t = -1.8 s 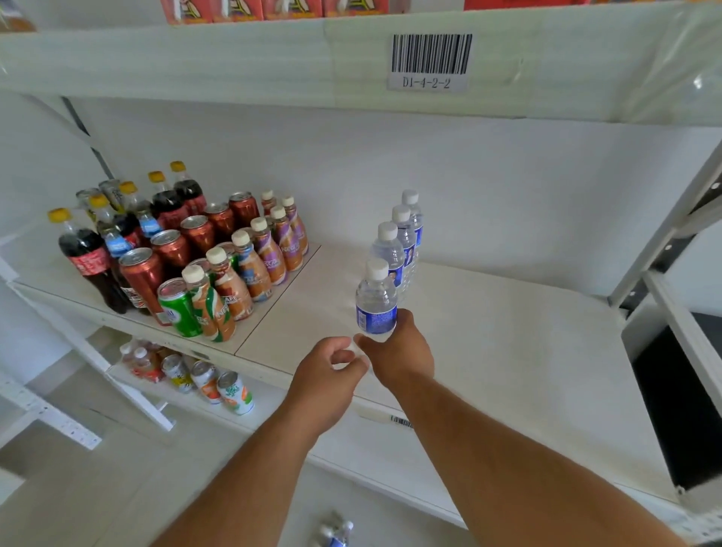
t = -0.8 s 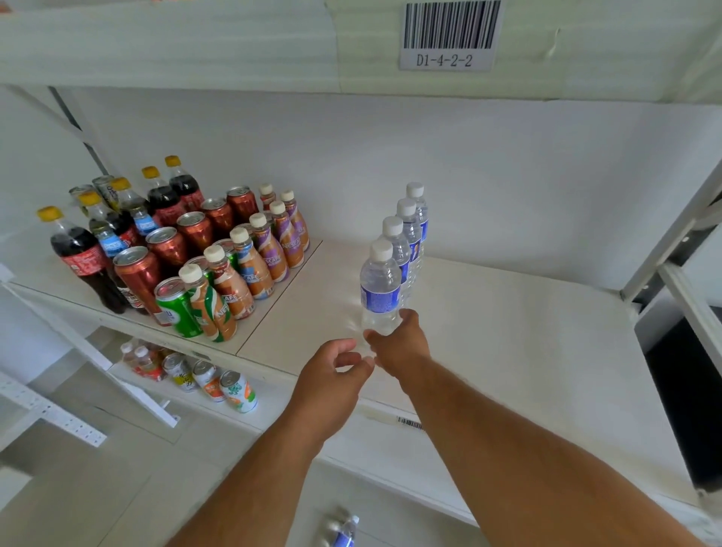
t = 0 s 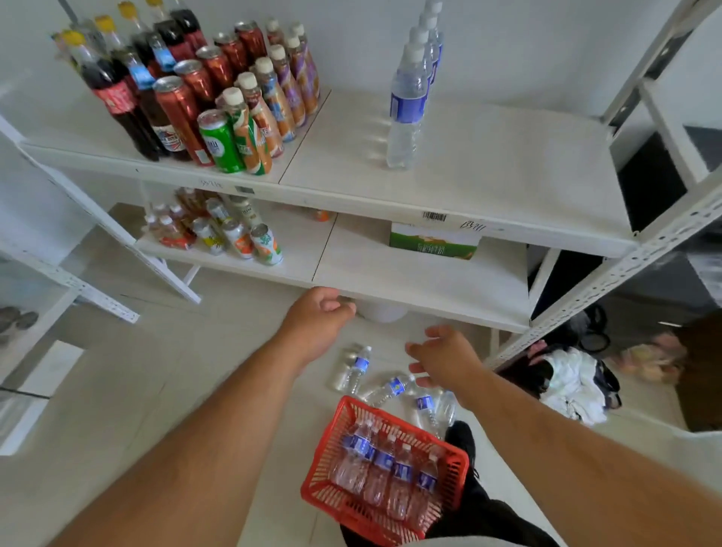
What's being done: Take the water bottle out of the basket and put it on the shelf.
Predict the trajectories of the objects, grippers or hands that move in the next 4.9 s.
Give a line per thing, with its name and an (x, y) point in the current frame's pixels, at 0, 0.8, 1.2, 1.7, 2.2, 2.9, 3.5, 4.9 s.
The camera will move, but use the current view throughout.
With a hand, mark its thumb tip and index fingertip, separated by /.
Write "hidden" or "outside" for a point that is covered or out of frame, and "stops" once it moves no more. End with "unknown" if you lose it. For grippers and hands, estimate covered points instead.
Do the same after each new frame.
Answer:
clear water bottle with blue label: (353, 455) (353, 455) (353, 455) (353, 455) (353, 455) (357, 447) (383, 442) (452, 225)
left hand: (354, 308)/(341, 296) (370, 442)/(363, 429) (356, 422)/(348, 410) (341, 439)/(337, 429) (352, 434)/(349, 426) (354, 449)/(350, 444) (360, 437)/(355, 433) (395, 248)/(378, 227)
right hand: (405, 347)/(423, 335) (423, 439)/(433, 448) (438, 462)/(438, 470) (389, 479)/(391, 480) (379, 452)/(386, 466) (347, 450)/(356, 459) (371, 447)/(380, 449) (427, 245)/(452, 232)

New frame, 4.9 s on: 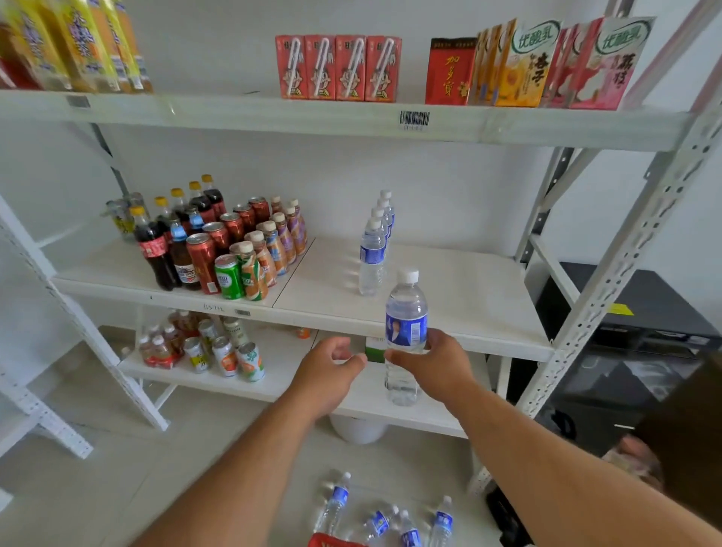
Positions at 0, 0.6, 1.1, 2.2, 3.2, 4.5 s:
clear water bottle with blue label: (405, 336) (390, 269) (370, 273) stops
left hand: (365, 353)/(353, 339) (369, 299)/(356, 291) (362, 311)/(352, 304) (361, 330)/(348, 325) (399, 532)/(383, 523) outside
right hand: (388, 351)/(405, 341) (375, 284)/(390, 278) (358, 285)/(374, 276) (372, 329)/(391, 327) outside outside

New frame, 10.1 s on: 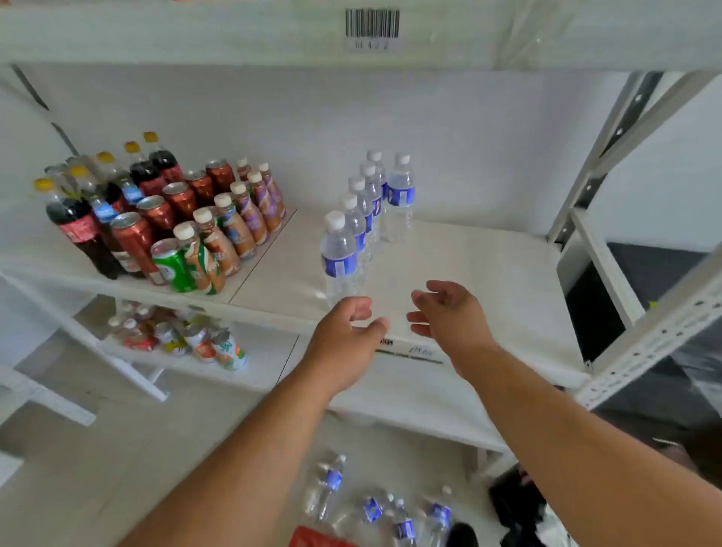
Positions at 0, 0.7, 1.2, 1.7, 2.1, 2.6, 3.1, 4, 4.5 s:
clear water bottle with blue label: hidden outside outside outside outside outside (393, 526) (422, 298) (413, 227)
left hand: (385, 316)/(373, 296) (325, 543)/(316, 522) outside outside outside outside outside (373, 346)/(365, 325) (409, 257)/(396, 247)
right hand: (418, 294)/(427, 287) outside outside outside outside outside outside/(388, 534) (400, 323)/(417, 301) (400, 245)/(414, 234)

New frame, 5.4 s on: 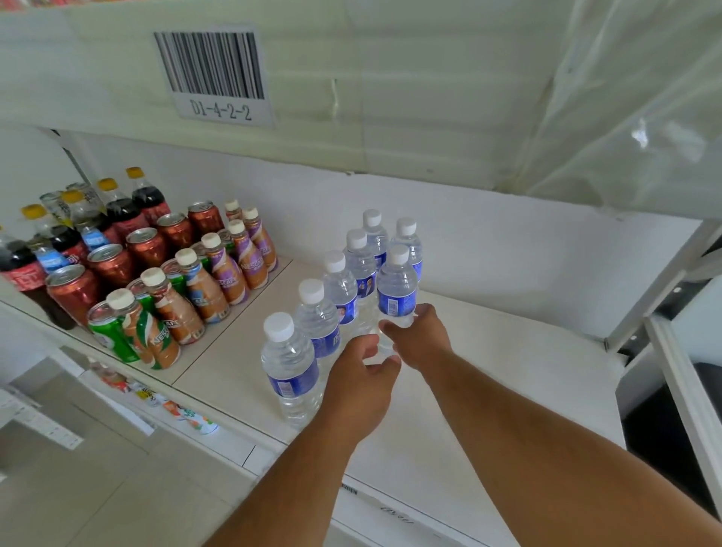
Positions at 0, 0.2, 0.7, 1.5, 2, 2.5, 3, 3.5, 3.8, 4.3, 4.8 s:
clear water bottle with blue label: (396, 298) (394, 292) (401, 279) stops
left hand: (394, 351)/(378, 330) (388, 357)/(373, 339) (374, 396)/(361, 369) outside outside outside outside outside outside outside outside
right hand: (382, 322)/(408, 313) (380, 315)/(409, 307) (381, 343)/(411, 336) outside outside outside outside outside outside outside outside

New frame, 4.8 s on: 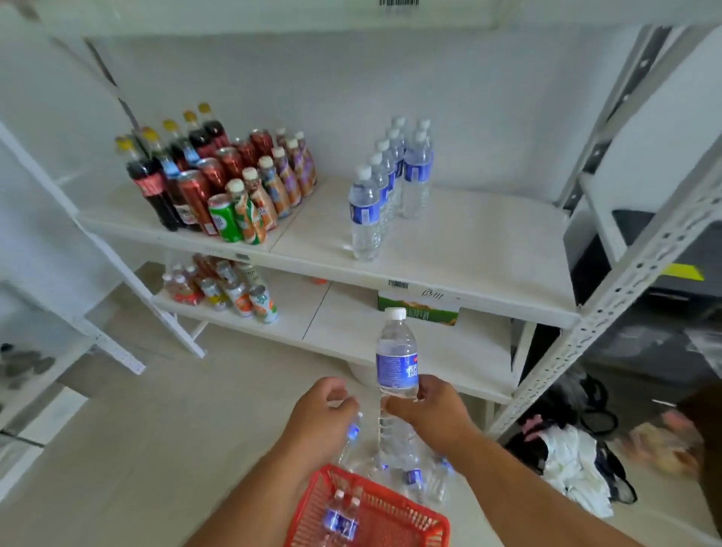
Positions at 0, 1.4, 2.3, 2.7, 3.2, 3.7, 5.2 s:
clear water bottle with blue label: (397, 383) (421, 193) (410, 191) (408, 188) (409, 185) (409, 185) hidden
left hand: (355, 398)/(350, 380) (419, 214)/(408, 208) (414, 214)/(403, 208) (415, 215)/(404, 209) (412, 217)/(402, 210) (408, 222)/(398, 211) (355, 490)/(344, 477)
right hand: (386, 406)/(394, 397) (411, 208)/(427, 201) (395, 209)/(415, 207) (395, 207)/(417, 206) (397, 209)/(419, 207) (409, 211)/(431, 212) (390, 485)/(405, 499)

